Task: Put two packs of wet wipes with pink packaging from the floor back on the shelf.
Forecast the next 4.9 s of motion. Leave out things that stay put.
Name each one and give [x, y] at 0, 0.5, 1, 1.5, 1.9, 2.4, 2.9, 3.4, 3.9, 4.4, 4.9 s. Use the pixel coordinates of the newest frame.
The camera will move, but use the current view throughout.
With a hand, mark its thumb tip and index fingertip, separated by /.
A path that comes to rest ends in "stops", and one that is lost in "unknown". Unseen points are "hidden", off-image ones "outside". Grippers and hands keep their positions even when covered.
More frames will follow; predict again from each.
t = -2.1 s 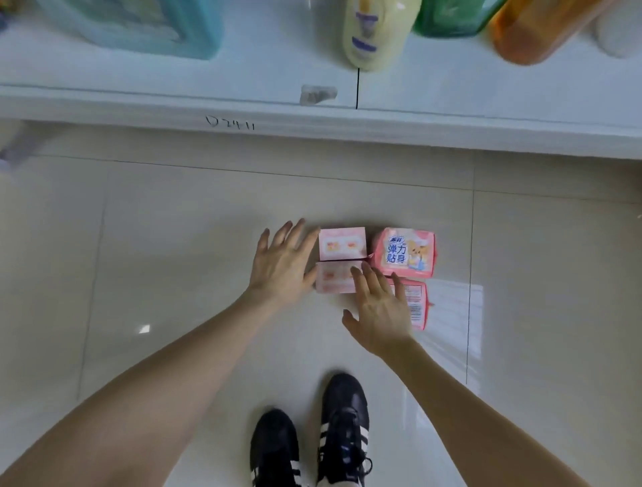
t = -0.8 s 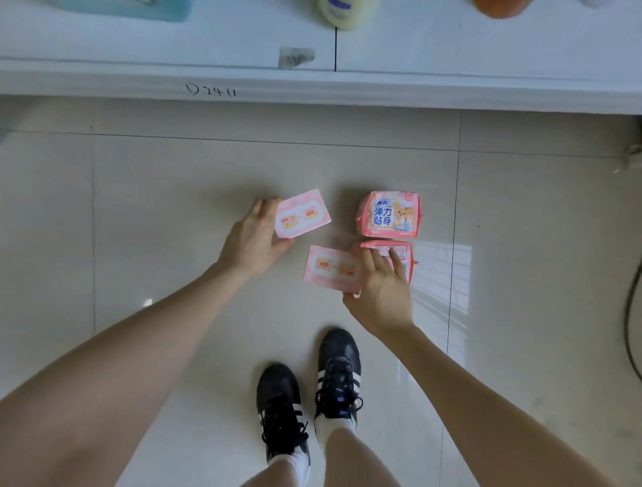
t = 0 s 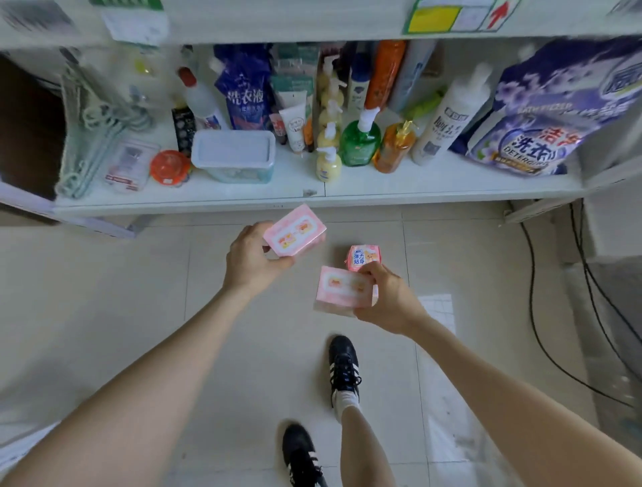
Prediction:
small pink box of wipes: [295, 232] [204, 216] hidden hidden hidden hidden hidden hidden hidden hidden hidden
small pink box of wipes: [344, 290] [348, 329] hidden hidden hidden hidden hidden hidden hidden hidden hidden
left hand: [294, 258]/[280, 231] [194, 278]/[160, 189] unknown
right hand: [358, 309]/[361, 275] [392, 354]/[382, 259] unknown

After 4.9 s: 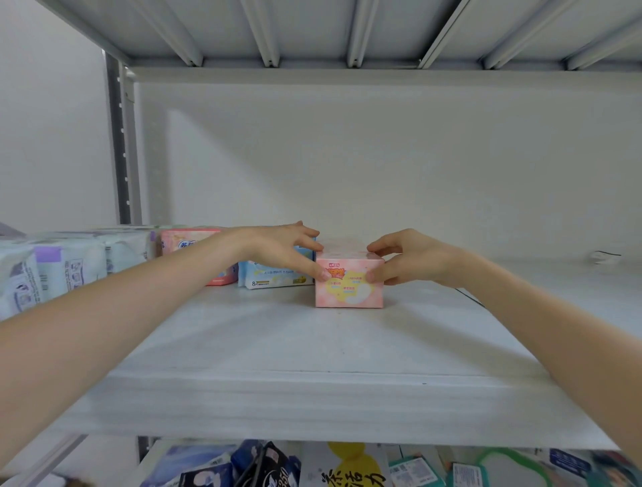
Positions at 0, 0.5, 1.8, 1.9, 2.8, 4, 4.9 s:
small pink box of wipes: [349, 281] [347, 280] [367, 306] stops
left hand: [329, 276]/[325, 250] [329, 273]/[311, 245] outside outside unknown
right hand: [367, 279]/[366, 252] [369, 268]/[375, 244] outside outside unknown

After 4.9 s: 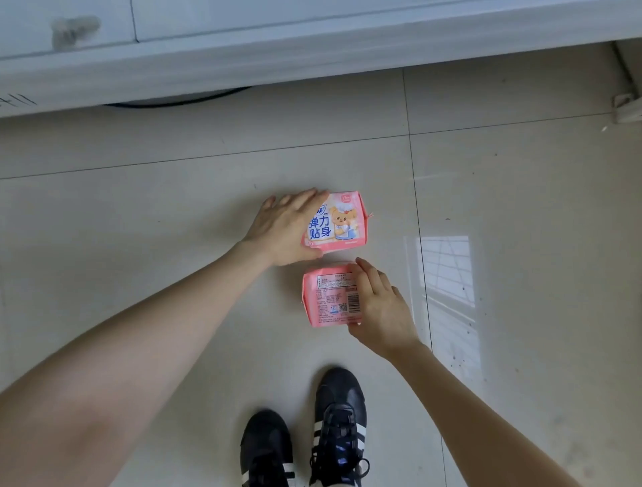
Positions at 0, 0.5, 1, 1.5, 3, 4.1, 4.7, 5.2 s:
pink soft pack with bear print: [335, 221] [324, 223] [221, 242] hidden hidden hidden hidden hidden
pink soft pack with bear print: [333, 295] [350, 316] [340, 365] hidden hidden hidden hidden hidden
left hand: [320, 253]/[323, 188] [314, 259]/[308, 197] [210, 312]/[182, 188] unknown
right hand: [354, 324]/[352, 271] [372, 345]/[369, 292] [373, 438]/[386, 319] unknown

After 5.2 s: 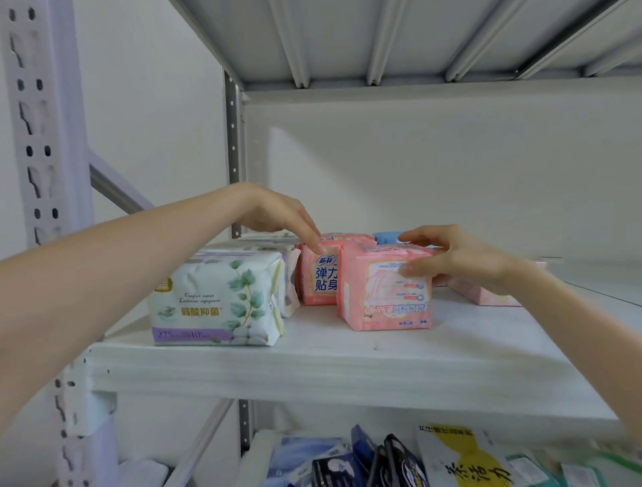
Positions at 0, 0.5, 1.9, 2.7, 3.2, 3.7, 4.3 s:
pink soft pack with bear print: [333, 269] [341, 239] stops
pink soft pack with bear print: [386, 286] [345, 288] [323, 298] stops
white pack with green leaf print: [217, 299] [217, 299] [217, 299] [204, 298] [232, 295] [224, 292] [210, 296]
left hand: [324, 257]/[320, 248] [314, 269]/[318, 258] [254, 210]/[240, 176] [180, 352]/[190, 273] [214, 322]/[228, 273] [206, 325]/[231, 287] [218, 324]/[166, 217]
right hand: [400, 271]/[394, 241] [356, 272]/[364, 240] [360, 246]/[380, 209] [231, 302]/[278, 216] [252, 292]/[280, 243] [242, 293]/[265, 259] [257, 301]/[281, 235]

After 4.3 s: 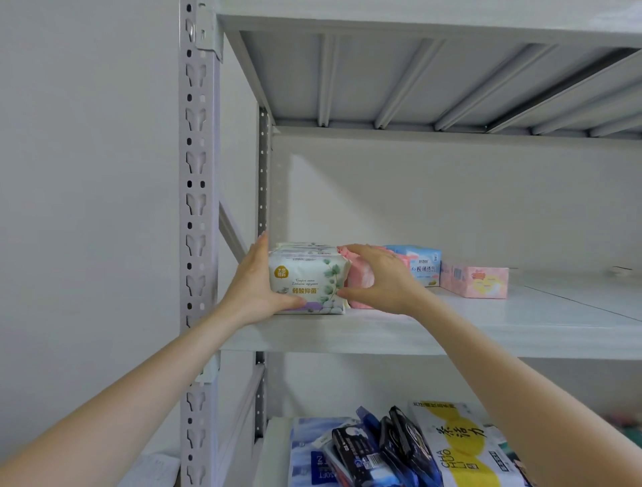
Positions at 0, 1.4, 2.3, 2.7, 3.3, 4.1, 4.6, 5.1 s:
pink soft pack with bear print: [371, 278] [373, 281] [380, 280] [381, 280] [388, 280] stops
left hand: [311, 302]/[265, 230] [362, 275]/[351, 239] [375, 281]/[360, 262] [373, 280]/[361, 256] [444, 273]/[426, 238] [412, 260]/[395, 234] [396, 265]/[391, 245] [407, 258]/[396, 235]
right hand: [337, 287]/[345, 245] [398, 285]/[406, 248] [395, 290]/[383, 269] [394, 286]/[388, 268] [478, 278]/[472, 244] [438, 259]/[430, 236] [422, 263]/[416, 247] [432, 248]/[429, 235]

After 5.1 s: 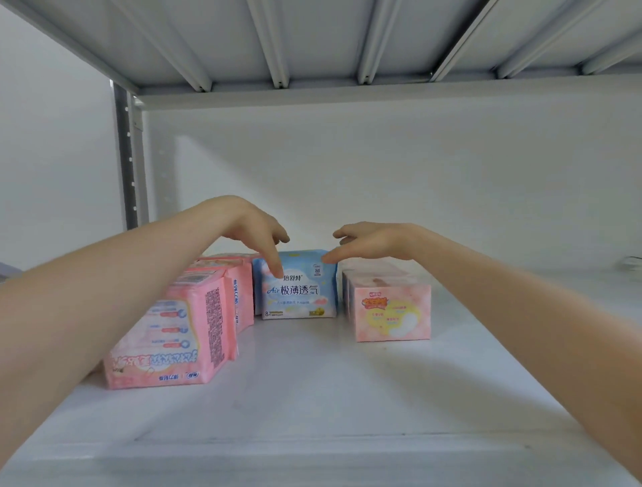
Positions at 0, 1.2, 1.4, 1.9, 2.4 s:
left hand: [282, 274]/[286, 237] [366, 339]/[364, 318] [361, 333]/[363, 310] [354, 333]/[361, 304] [358, 332]/[357, 301]
right hand: [320, 255]/[334, 233] [435, 334]/[384, 289] [422, 330]/[376, 286] [409, 326]/[371, 284] [402, 320]/[381, 290]

